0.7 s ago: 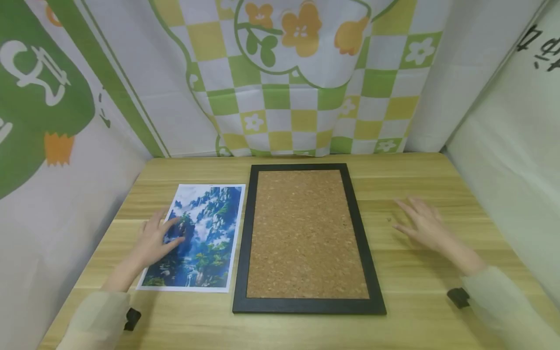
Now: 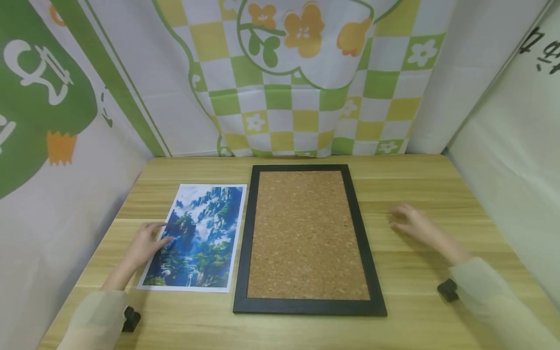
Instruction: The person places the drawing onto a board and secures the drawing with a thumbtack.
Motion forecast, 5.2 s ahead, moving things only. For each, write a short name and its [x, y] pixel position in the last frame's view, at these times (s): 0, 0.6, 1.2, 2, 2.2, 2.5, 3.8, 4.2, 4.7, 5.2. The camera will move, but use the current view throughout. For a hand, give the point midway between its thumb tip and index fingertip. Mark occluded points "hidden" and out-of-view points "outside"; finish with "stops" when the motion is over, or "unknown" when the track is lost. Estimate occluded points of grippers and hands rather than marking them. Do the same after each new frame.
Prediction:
mountain landscape drawing: [199, 234] [199, 234] [199, 235] [197, 234] [196, 236] [195, 230] [262, 213] [289, 217] [302, 225] [303, 230]
left hand: [175, 230] [177, 236] [177, 237] [177, 238] [172, 237] [169, 235] [232, 221] [256, 224] [269, 229] [272, 231]

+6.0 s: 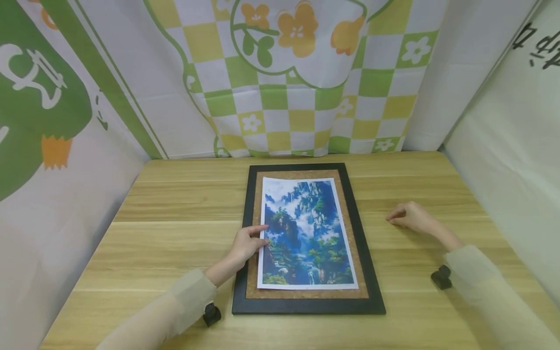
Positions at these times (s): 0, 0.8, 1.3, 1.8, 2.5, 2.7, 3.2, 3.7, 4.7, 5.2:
small metal thumbtack: [387, 219] [382, 211] [351, 192] [324, 180] [300, 179] stops
right hand: [391, 220] [384, 212] [356, 193] [328, 182] [305, 179] stops

